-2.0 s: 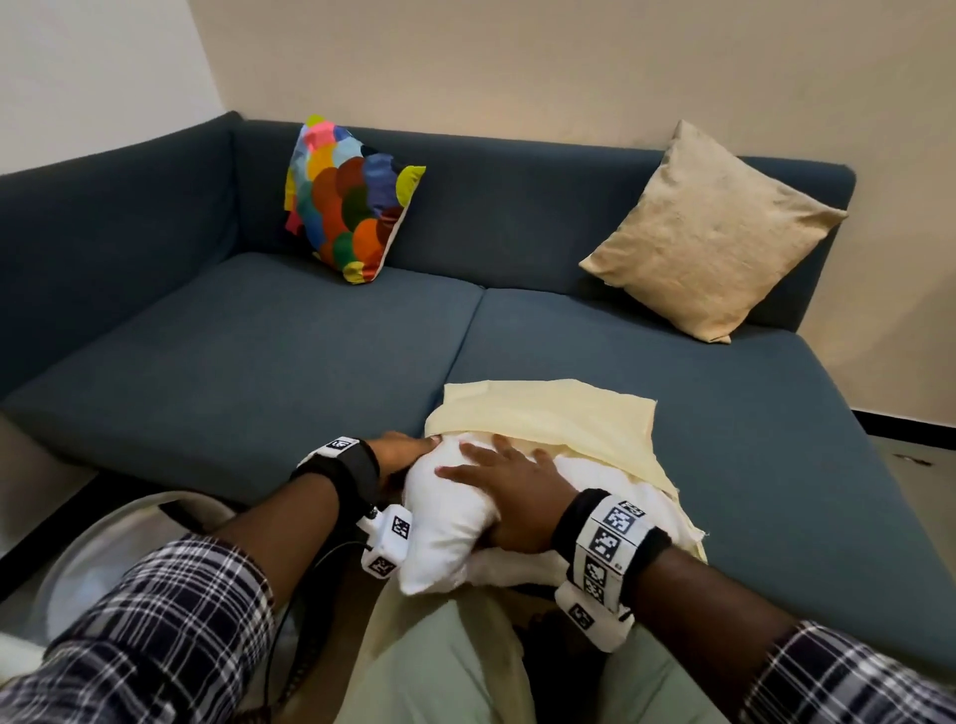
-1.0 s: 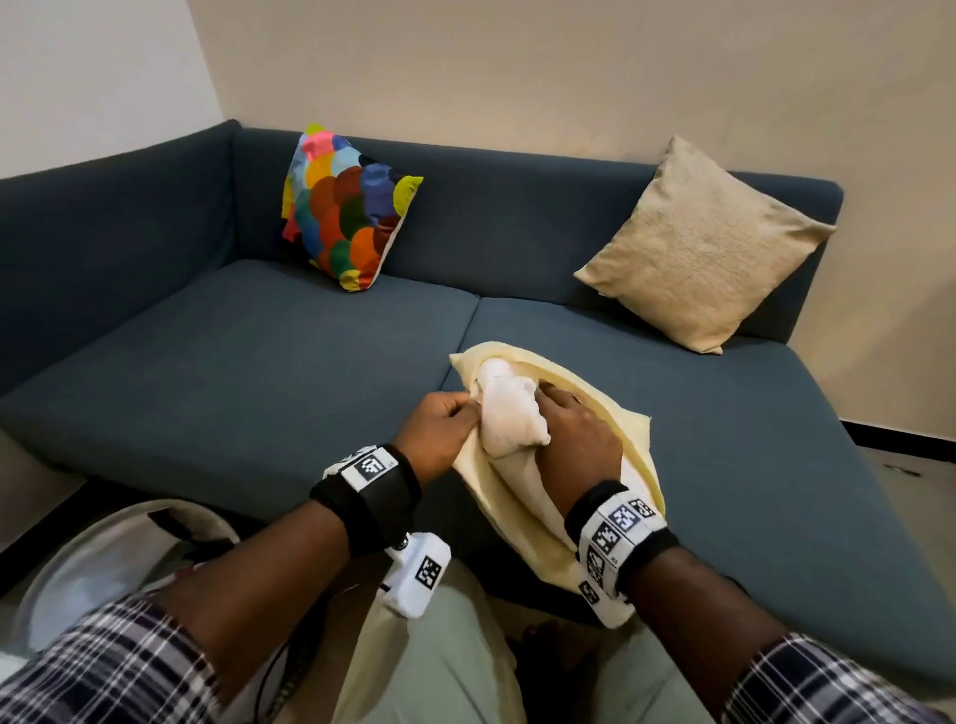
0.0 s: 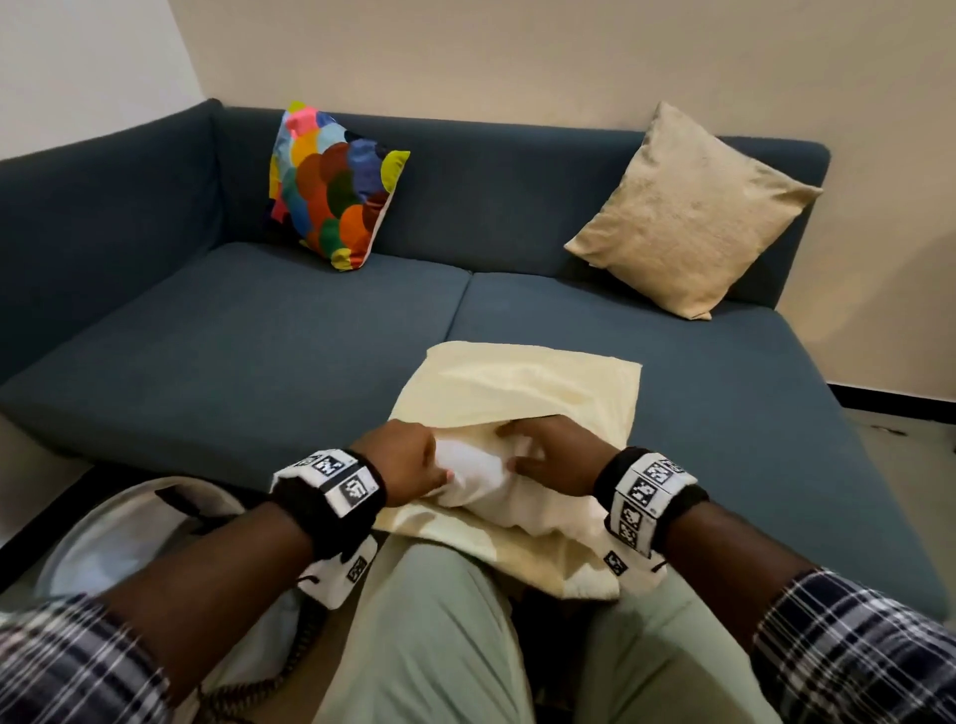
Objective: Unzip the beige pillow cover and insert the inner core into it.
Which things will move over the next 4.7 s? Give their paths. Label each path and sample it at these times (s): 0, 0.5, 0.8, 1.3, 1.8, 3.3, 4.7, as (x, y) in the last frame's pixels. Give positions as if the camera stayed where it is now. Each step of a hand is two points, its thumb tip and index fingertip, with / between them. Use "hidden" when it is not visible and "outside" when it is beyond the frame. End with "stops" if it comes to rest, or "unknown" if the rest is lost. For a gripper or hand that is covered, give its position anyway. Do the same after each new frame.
beige pillow cover: (523, 411) (527, 406) (532, 402) (534, 413) (538, 419) (539, 450) (528, 455)
white inner pillow core: (500, 478) (502, 453) (508, 441) (500, 428) (526, 440) (539, 467) (529, 476)
left hand: (449, 469)/(421, 470) (462, 479)/(452, 391) (485, 483)/(469, 380) (489, 433)/(467, 415) (471, 483)/(446, 462) (472, 484)/(413, 492) (437, 483)/(383, 501)
right hand: (508, 465)/(503, 436) (490, 529)/(499, 539) (484, 515)/(493, 482) (505, 469)/(532, 483) (592, 477)/(620, 484) (634, 492)/(659, 485) (642, 489)/(661, 487)

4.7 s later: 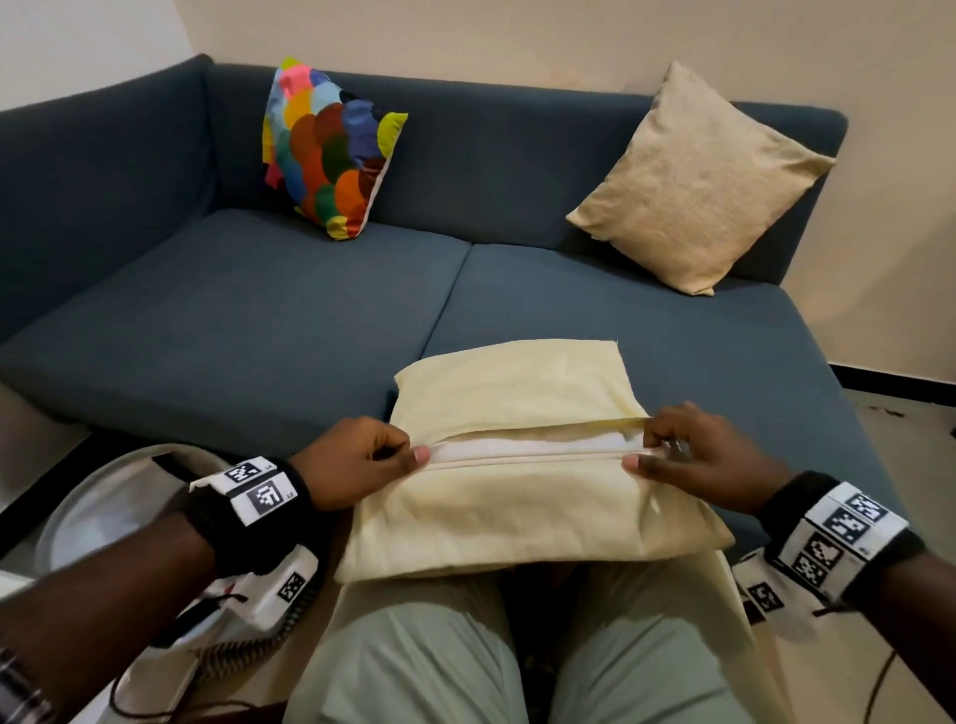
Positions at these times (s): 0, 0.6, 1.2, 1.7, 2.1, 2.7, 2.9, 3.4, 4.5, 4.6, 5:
beige pillow cover: (520, 425) (535, 434) (534, 446) (529, 444) (533, 405) (531, 410) (533, 415) stops
white inner pillow core: (520, 446) (534, 461) (567, 475) (514, 467) (513, 421) (463, 438) (489, 440) stops
left hand: (428, 452)/(374, 468) (496, 468)/(500, 443) (509, 515)/(540, 477) (418, 411)/(380, 412) (446, 379)/(427, 338) (655, 441)/(658, 442) (667, 440)/(682, 437) (641, 436)/(653, 443) (661, 436)/(659, 444) (659, 437)/(658, 443) (666, 446)/(672, 440)
right hand: (633, 461)/(653, 460) (651, 474)/(670, 468) (668, 472)/(690, 474) (658, 475)/(685, 474) (676, 436)/(693, 444) (681, 462)/(681, 459) (681, 461)/(683, 459) (665, 492)/(668, 467) (655, 472)/(659, 464) (655, 473)/(664, 466) (672, 473)/(676, 458)

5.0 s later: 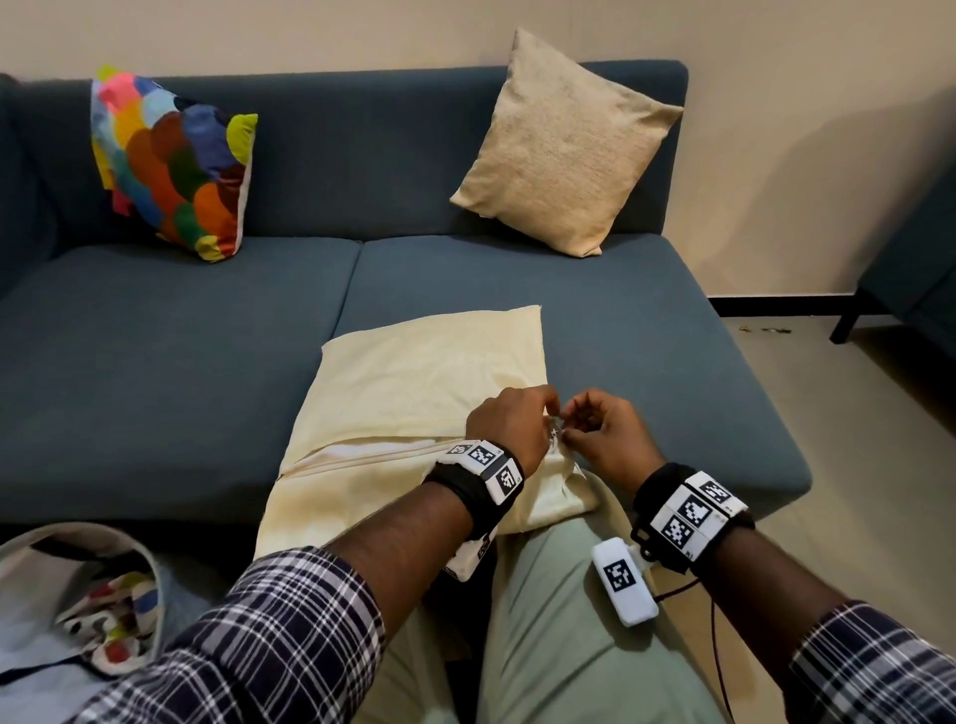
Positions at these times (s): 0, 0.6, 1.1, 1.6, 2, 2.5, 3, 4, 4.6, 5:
beige pillow cover: (423, 415) (421, 413) (423, 412) (417, 410) (434, 362) (450, 416) (437, 423) (410, 436) (424, 409) (424, 416)
left hand: (551, 413)/(556, 405) (546, 422)/(551, 419) (559, 430)/(556, 431) (551, 436)/(551, 420) (513, 412)/(505, 397) (429, 427)/(416, 411) (348, 440)/(337, 425) (282, 490)/(260, 471) (301, 489)/(292, 480) (309, 484)/(288, 462)
right hand: (565, 437)/(563, 422) (572, 441)/(590, 428) (576, 424)/(582, 424) (564, 437)/(572, 425) (567, 417)/(579, 413) (555, 425)/(579, 422) (563, 425)/(586, 411) (397, 427)/(401, 428) (331, 452)/(322, 455) (331, 450)/(324, 454)

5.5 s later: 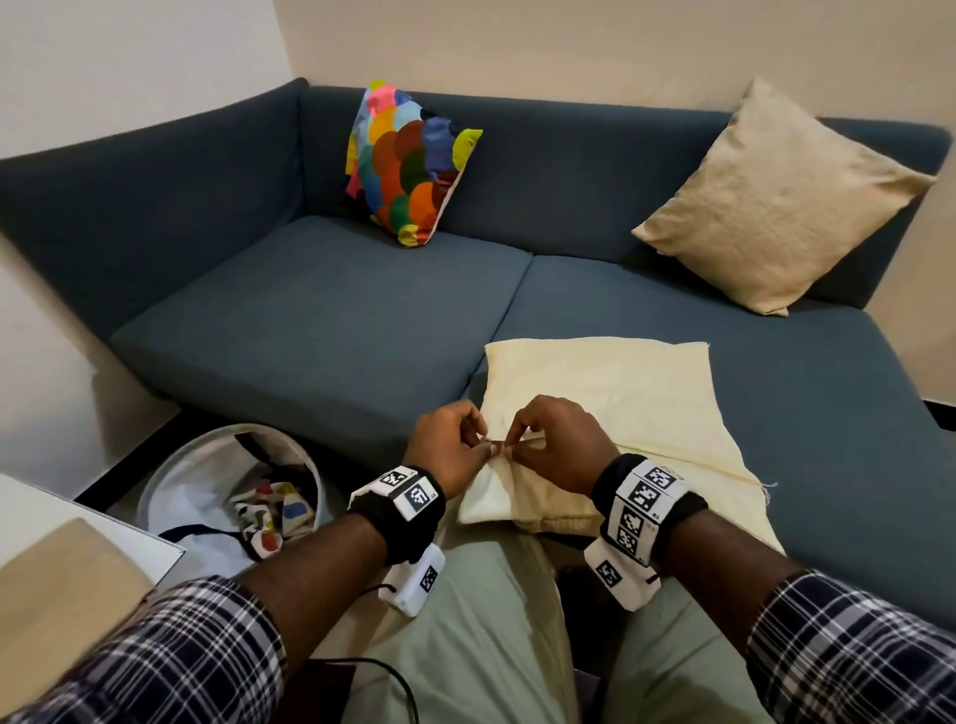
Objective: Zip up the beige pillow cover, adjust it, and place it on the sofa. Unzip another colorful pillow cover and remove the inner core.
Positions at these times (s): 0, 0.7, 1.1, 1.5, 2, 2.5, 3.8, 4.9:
beige pillow cover: (615, 425) (598, 428) (614, 301) (619, 311) (630, 231) (595, 213) (551, 219) (576, 185)
colorful pillow with white back: (406, 164) (406, 164) (406, 164) (406, 164) (406, 164) (406, 164) (406, 164) (389, 147)
left hand: (499, 448)/(486, 438) (509, 459)/(513, 446) (516, 198)/(509, 221) (561, 214)/(528, 222) (551, 28)/(541, 90) (545, 63)/(513, 93) (492, 179)/(472, 181) (451, 116)/(446, 124)
right hand: (507, 450)/(507, 448) (690, 568)/(639, 458) (733, 270)/(718, 263) (725, 193)/(728, 217) outside/(771, 63) (700, 64)/(696, 75) (593, 105)/(609, 112) (507, 140)/(511, 122)

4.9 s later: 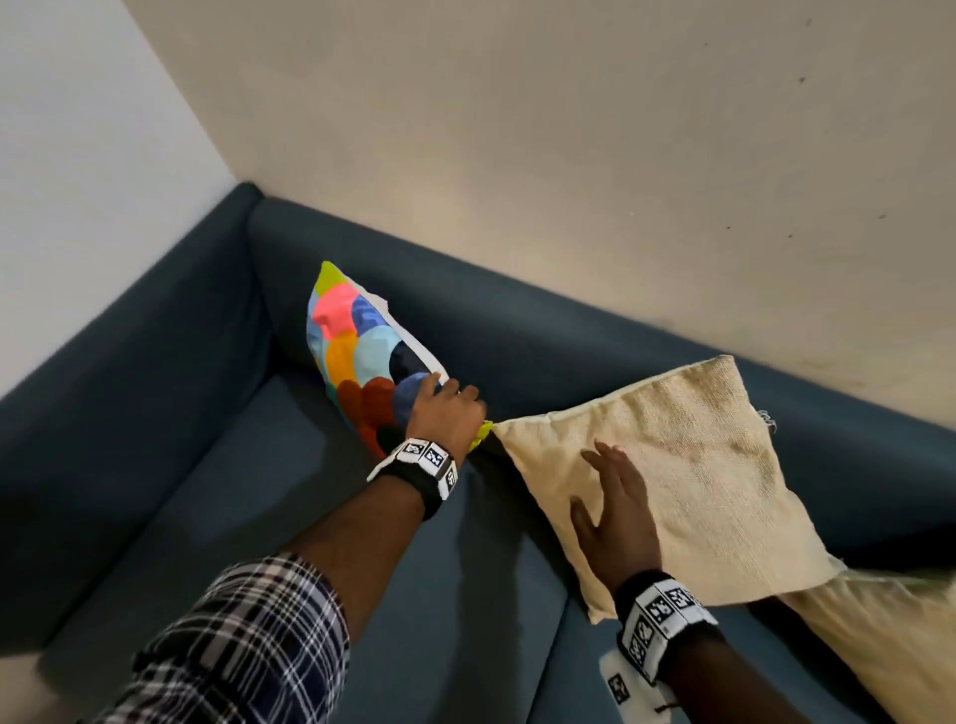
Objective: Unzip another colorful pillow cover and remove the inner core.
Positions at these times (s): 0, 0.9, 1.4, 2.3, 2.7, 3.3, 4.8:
beige pillow cover: (680, 485) (649, 486) stops
colorful pillow with white back: (381, 366) outside outside outside outside outside outside
left hand: (477, 416)/(469, 414) outside outside outside outside outside outside
right hand: (573, 502)/(584, 455) outside outside outside outside outside outside

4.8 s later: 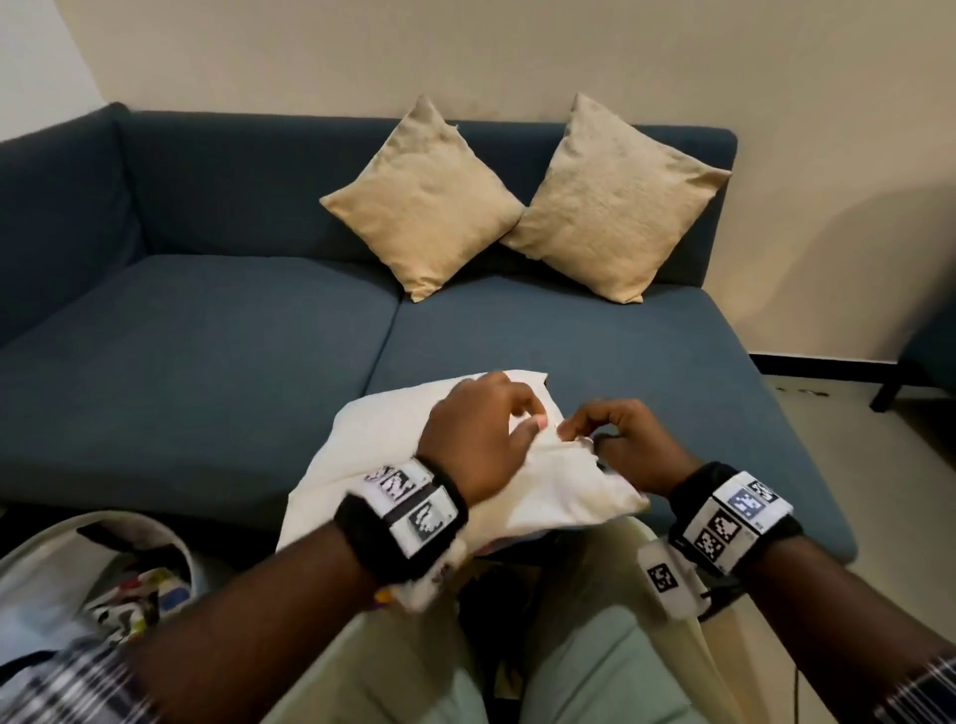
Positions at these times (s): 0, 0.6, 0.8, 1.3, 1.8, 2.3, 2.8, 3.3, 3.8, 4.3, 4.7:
left hand: (542, 417)/(538, 421) (577, 477)/(566, 485) (573, 479)/(568, 490) (580, 501)/(563, 503) (601, 508)/(562, 489) (580, 494)/(577, 483) (593, 480)/(587, 482) (593, 496)/(558, 494) (574, 500)/(574, 494) (573, 495)/(574, 486) (591, 496)/(559, 483)
right hand: (602, 450)/(565, 445) (581, 480)/(601, 488) (584, 485)/(611, 489) (592, 512)/(605, 500) (597, 502)/(602, 491) (596, 486)/(614, 476) (602, 480)/(614, 473) (590, 487)/(609, 478) (570, 502)/(565, 486) (578, 499)/(554, 502) (611, 501)/(598, 515)

